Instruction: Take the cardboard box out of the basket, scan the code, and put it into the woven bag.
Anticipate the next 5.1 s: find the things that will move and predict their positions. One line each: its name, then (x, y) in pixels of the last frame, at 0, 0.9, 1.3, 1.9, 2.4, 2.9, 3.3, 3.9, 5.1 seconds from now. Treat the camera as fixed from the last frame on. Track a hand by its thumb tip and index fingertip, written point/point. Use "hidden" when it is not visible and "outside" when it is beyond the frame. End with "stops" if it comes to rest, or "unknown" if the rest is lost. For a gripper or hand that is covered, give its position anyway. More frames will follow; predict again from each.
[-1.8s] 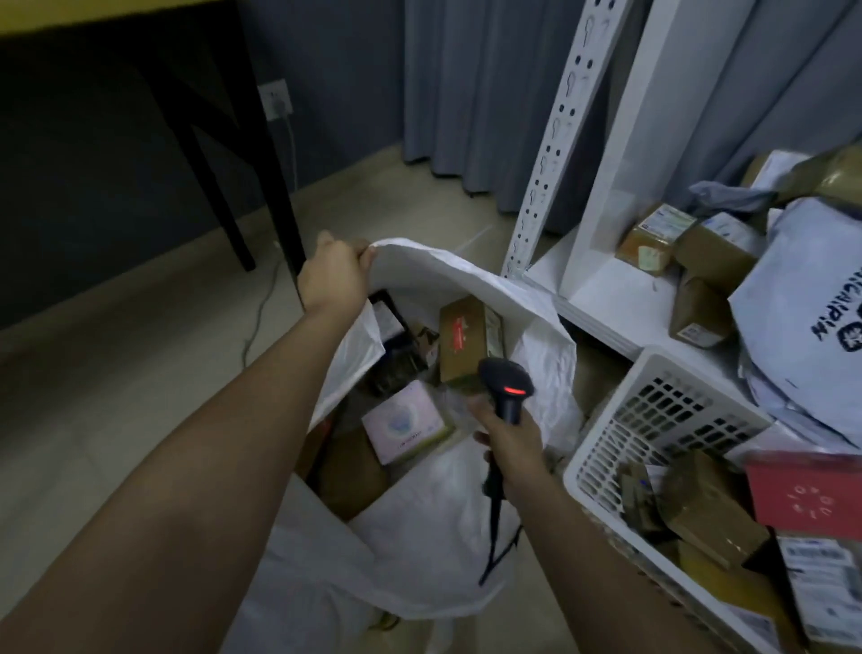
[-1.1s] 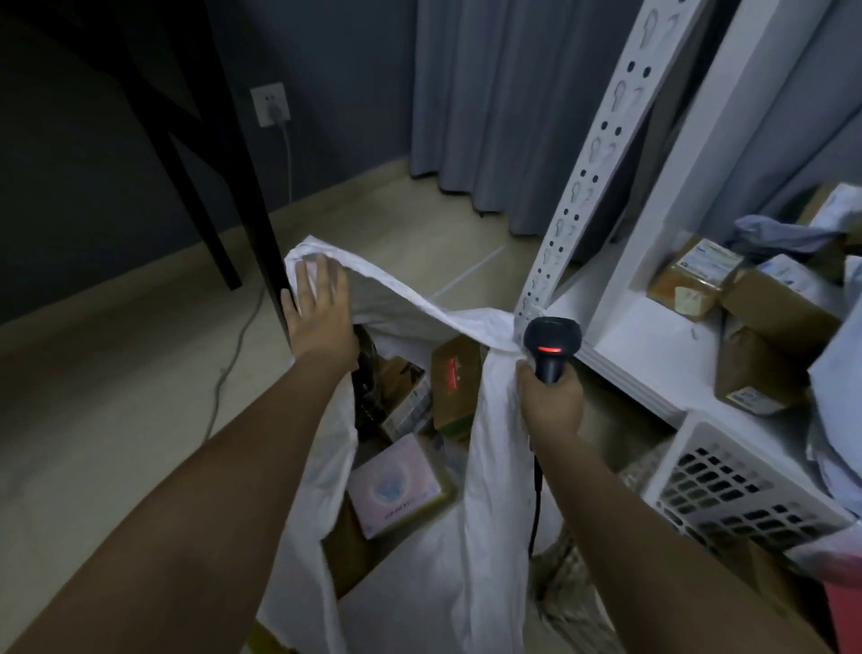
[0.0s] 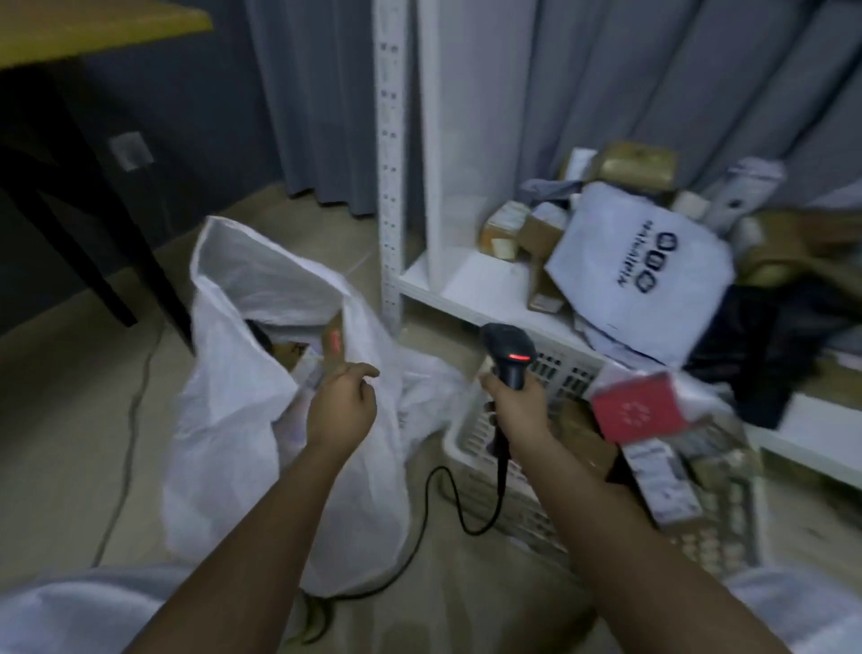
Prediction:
black barcode scanner: (509, 361) (745, 392) (744, 382) (738, 410) (710, 399) (667, 436) (613, 429) (535, 426) (487, 450)
red box: (637, 407) (646, 403) (650, 404) (626, 406) (612, 396) (544, 428) (495, 430) (437, 408) (366, 385)
left hand: (359, 382)/(375, 373) (687, 427)/(642, 371) (665, 402)/(648, 373) (620, 397)/(595, 398) (602, 373)/(594, 380) (558, 441)/(538, 387) (510, 507)/(460, 389) (413, 449)/(391, 429) (369, 431)/(360, 406)
right hand: (484, 379)/(491, 384) (711, 397)/(714, 401) (709, 390)/(715, 390) (711, 404)/(715, 414) (683, 388)/(688, 400) (647, 415)/(628, 422) (563, 428)/(555, 432) (473, 425)/(483, 414) (446, 488)/(478, 493)

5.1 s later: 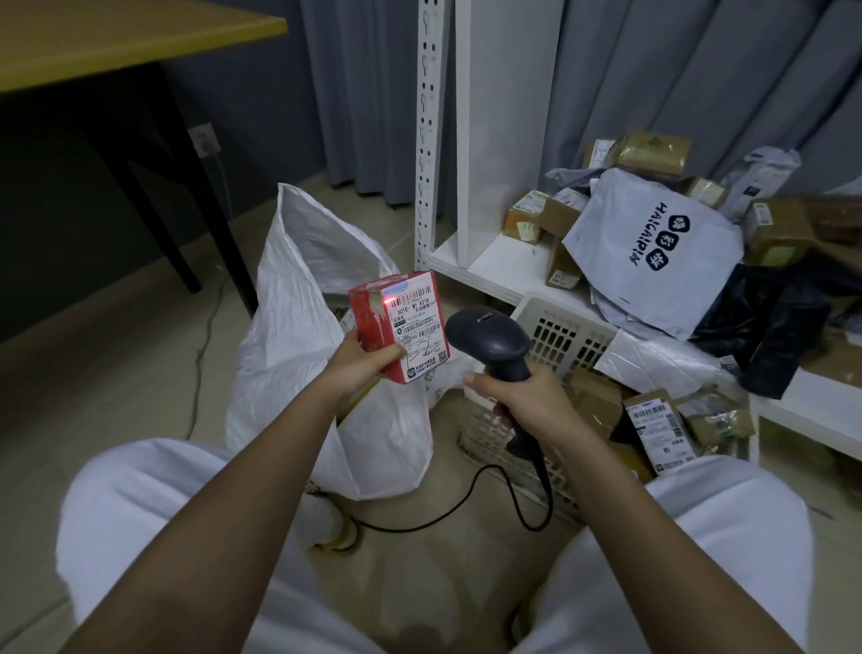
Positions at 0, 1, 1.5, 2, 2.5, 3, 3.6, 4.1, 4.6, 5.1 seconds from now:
black barcode scanner: (496, 351) (418, 311) (475, 292) (521, 319) (677, 395) (761, 412) (747, 380) (615, 352) (570, 331) (560, 330)
white woven bag: (323, 364) (343, 381) (352, 378) (337, 367) stops
red box: (400, 325) (319, 337) (350, 325) (397, 340) (401, 353) stops
slim taped cardboard box: (715, 415) (715, 415) (715, 415) (715, 415) (715, 415) (696, 411) (639, 361) (502, 328) (472, 348) (436, 343)
left hand: (403, 349)/(396, 333) (329, 332)/(296, 338) (359, 327)/(321, 324) (398, 343)/(400, 340) (556, 378)/(562, 377) (687, 394)/(688, 391) (617, 338)/(613, 350) (490, 338)/(501, 335) (418, 303)/(450, 319) (434, 365)/(408, 325)
right hand: (463, 378)/(487, 383) (395, 330)/(415, 326) (446, 311)/(459, 305) (487, 333)/(504, 331) (639, 407)/(647, 411) (725, 406)/(748, 425) (698, 369)/(713, 377) (584, 360)/(592, 364) (537, 337)/(550, 330) (526, 333)/(534, 336)

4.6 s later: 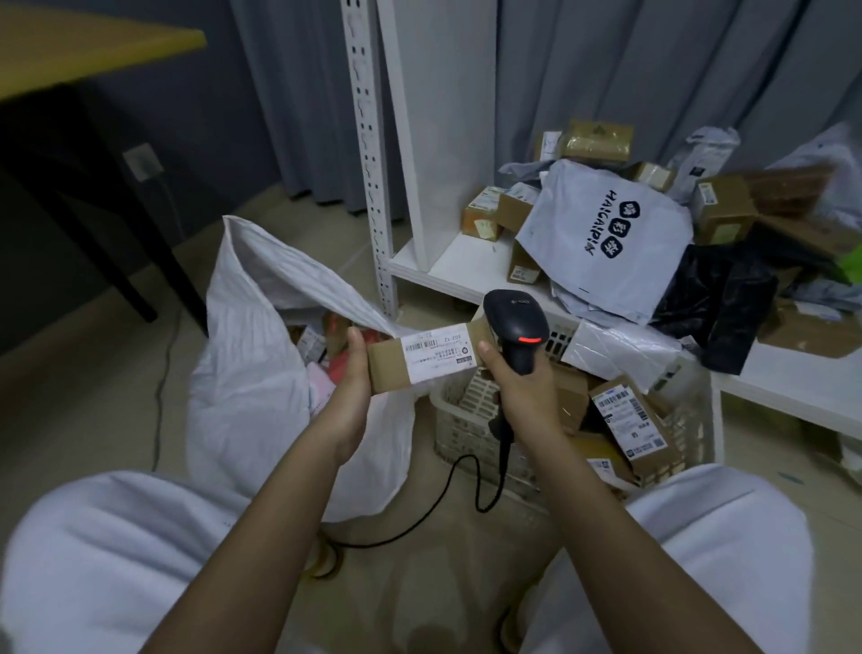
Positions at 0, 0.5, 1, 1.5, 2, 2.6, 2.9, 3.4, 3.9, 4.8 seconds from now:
black barcode scanner: (517, 333) (507, 333) (450, 362) (446, 355) (450, 352) (619, 361) (642, 363) (641, 347) (606, 349) (508, 326)
slim taped cardboard box: (428, 356) (392, 354) (376, 335) (343, 344) (332, 335) (318, 405) stops
squarish cardboard box: (568, 396) (568, 396) (568, 396) (568, 396) (568, 396) (568, 396) (561, 391) (550, 400) (527, 365) (431, 371)
left hand: (353, 321)/(395, 332) (383, 381)/(354, 341) (363, 359)/(337, 325) (334, 371)/(299, 341) (318, 342)/(304, 319) (477, 356)/(482, 346) (556, 393)/(545, 389) (548, 387)/(534, 394) (497, 342)/(499, 356) (434, 400)/(386, 328)
right hand: (484, 342)/(498, 333) (472, 339)/(483, 341) (419, 390)/(441, 397) (417, 379)/(432, 386) (430, 370)/(436, 377) (594, 372)/(598, 385) (618, 376)/(624, 379) (616, 358)/(626, 364) (577, 369)/(583, 365) (466, 334)/(483, 346)

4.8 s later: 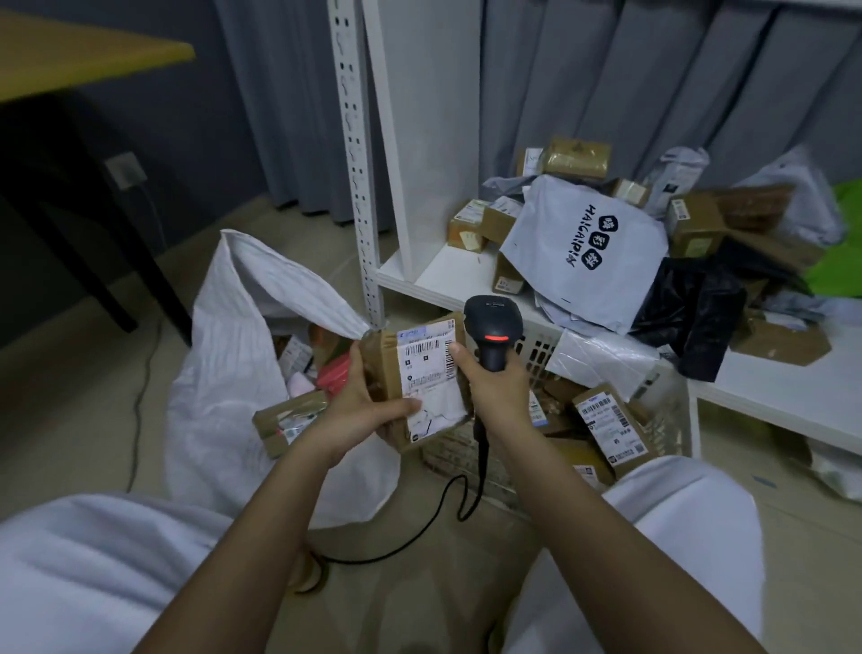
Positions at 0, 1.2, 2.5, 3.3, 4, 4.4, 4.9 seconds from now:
black barcode scanner: (493, 334) (401, 358) (395, 329) (654, 374) (678, 357) (638, 342) (534, 324)
white woven bag: (276, 391) (276, 391) (304, 400) (294, 405) stops
squarish cardboard box: (418, 379) (283, 374) (359, 387) stops
long cardboard box with large label: (613, 429) (613, 429) (613, 429) (613, 429) (613, 423) (556, 361) (469, 341)
left hand: (421, 407)/(373, 337) (301, 386)/(221, 370) (338, 402)/(323, 393) (549, 379)/(553, 371) (628, 377)/(597, 400) (567, 343)/(528, 340) (470, 331)/(440, 306)
right hand: (452, 342)/(468, 354) (376, 387)/(385, 388) (372, 341)/(382, 345) (624, 388)/(630, 392) (652, 369)/(660, 369) (612, 359)/(621, 353) (491, 343)/(511, 326)

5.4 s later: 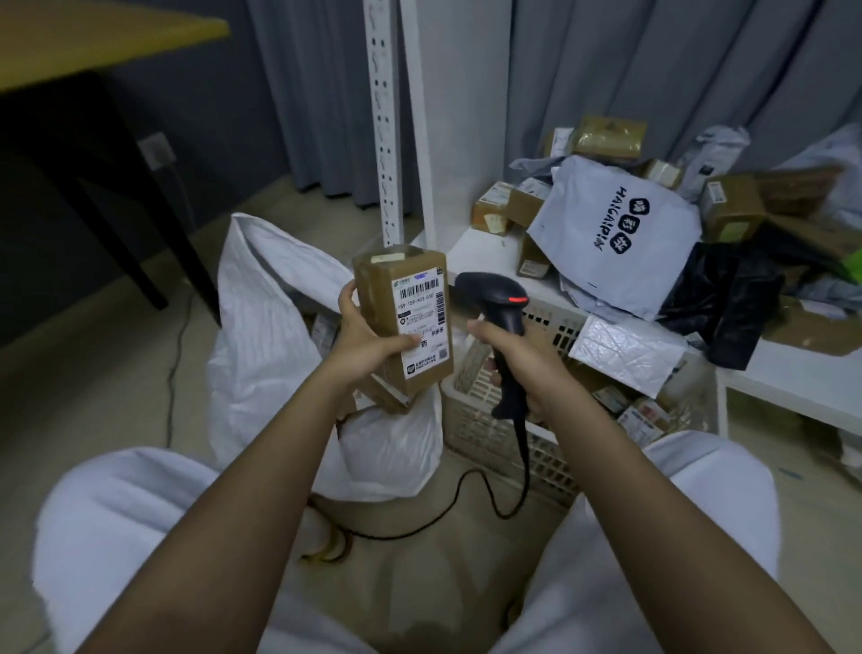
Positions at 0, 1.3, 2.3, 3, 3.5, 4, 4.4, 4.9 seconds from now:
black barcode scanner: (496, 305) (416, 317) (477, 309) (694, 336) (692, 327) (648, 322) (633, 316) (598, 284)
white woven bag: (317, 371) (333, 386) (350, 397) (323, 377) stops
long cardboard box with large label: (408, 320) (324, 384) (354, 316) (358, 330) stops
white padded mailer: (628, 353) (628, 353) (628, 353) (628, 353) (615, 348) (597, 317) (549, 357) (475, 367)
left hand: (419, 340)/(359, 279) (335, 381)/(283, 364) (373, 339)/(351, 314) (553, 335)/(557, 325) (601, 340)/(567, 333) (571, 314)/(579, 310) (529, 298)/(523, 316) (438, 292)/(443, 302)
right hand: (467, 324)/(478, 331) (391, 339)/(415, 336) (450, 314)/(456, 322) (659, 350)/(667, 350) (658, 334)/(665, 338) (621, 351)/(637, 337) (597, 346)/(616, 350) (563, 324)/(578, 312)

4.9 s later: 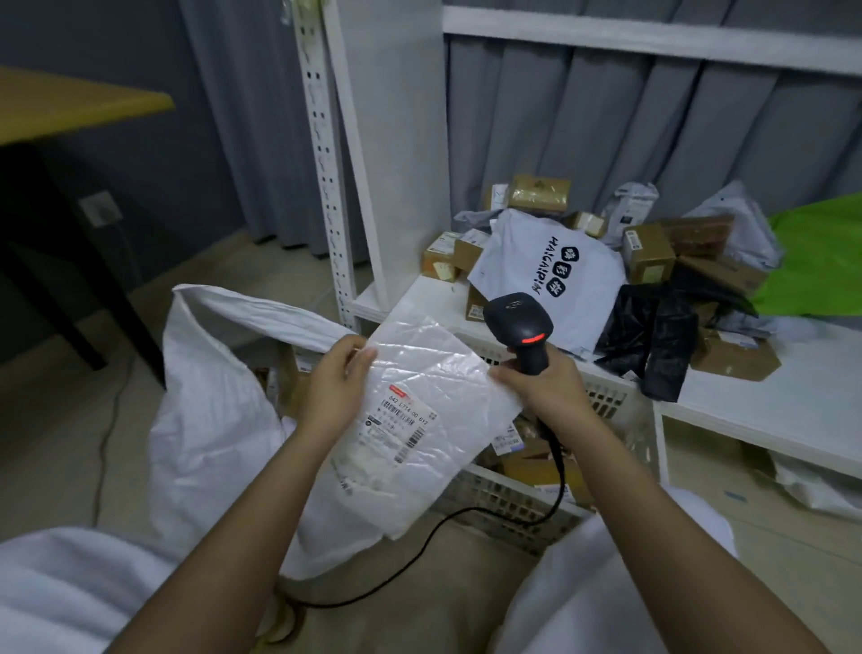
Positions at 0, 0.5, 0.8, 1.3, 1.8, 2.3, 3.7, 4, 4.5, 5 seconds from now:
black barcode scanner: (521, 332) (470, 323) (481, 313) (526, 316) (421, 375) (398, 395) (391, 333) (403, 293) (465, 334) (594, 367)
white woven bag: (256, 432) (256, 432) (256, 432) (256, 432) (256, 432) (256, 432) (296, 447) (289, 439) (284, 432) (284, 432)
white padded mailer: (411, 418) (379, 398) (371, 353) (403, 351) (348, 363) (326, 375) (303, 396) (328, 365) (334, 366) (362, 364)
left hand: (372, 346)/(377, 355) (363, 349)/(335, 315) (318, 368)/(303, 384) (356, 367)/(364, 360) (319, 318)/(320, 311) (308, 321)/(313, 313) (268, 369)/(268, 369) (295, 354)/(280, 355) (330, 367)/(313, 344) (516, 415)/(506, 399)
right hand: (492, 370)/(506, 358) (440, 364)/(453, 351) (441, 351)/(453, 337) (480, 352)/(490, 337) (415, 412)/(420, 392) (402, 433)/(427, 433) (378, 352)/(389, 345) (385, 315)/(393, 309) (445, 355)/(454, 354) (574, 385)/(584, 381)

